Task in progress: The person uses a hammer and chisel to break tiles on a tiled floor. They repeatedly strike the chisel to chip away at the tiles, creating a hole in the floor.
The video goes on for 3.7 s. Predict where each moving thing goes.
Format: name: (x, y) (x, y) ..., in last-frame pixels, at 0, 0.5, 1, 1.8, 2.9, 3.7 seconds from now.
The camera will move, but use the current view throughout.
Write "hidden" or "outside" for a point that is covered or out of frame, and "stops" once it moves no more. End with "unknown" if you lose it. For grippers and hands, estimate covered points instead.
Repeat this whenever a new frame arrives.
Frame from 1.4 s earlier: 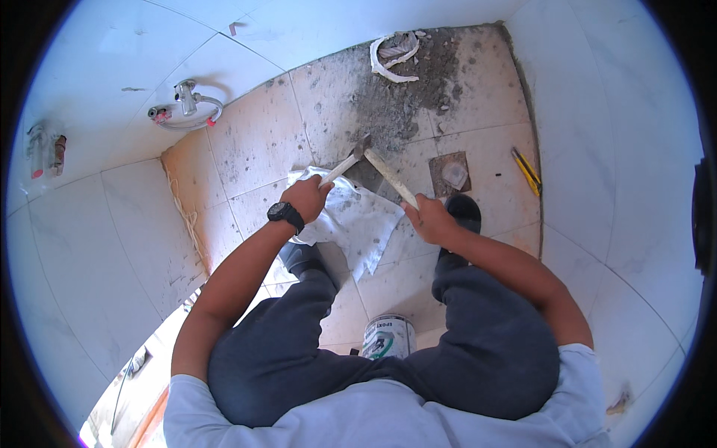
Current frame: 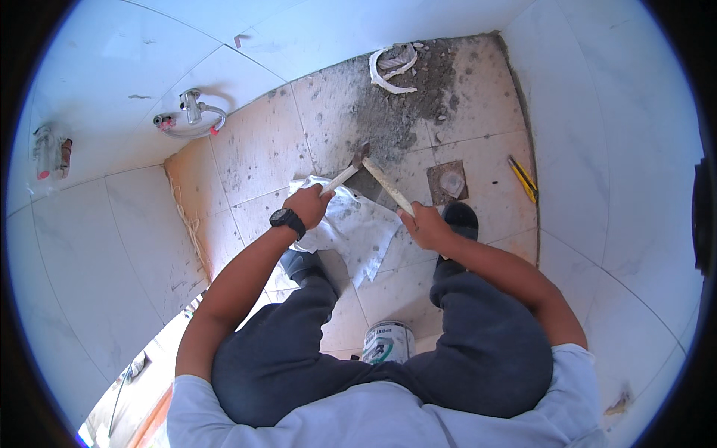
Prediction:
hammer with pale wooden handle: (385, 184) (392, 175) (402, 175) (392, 183) stops

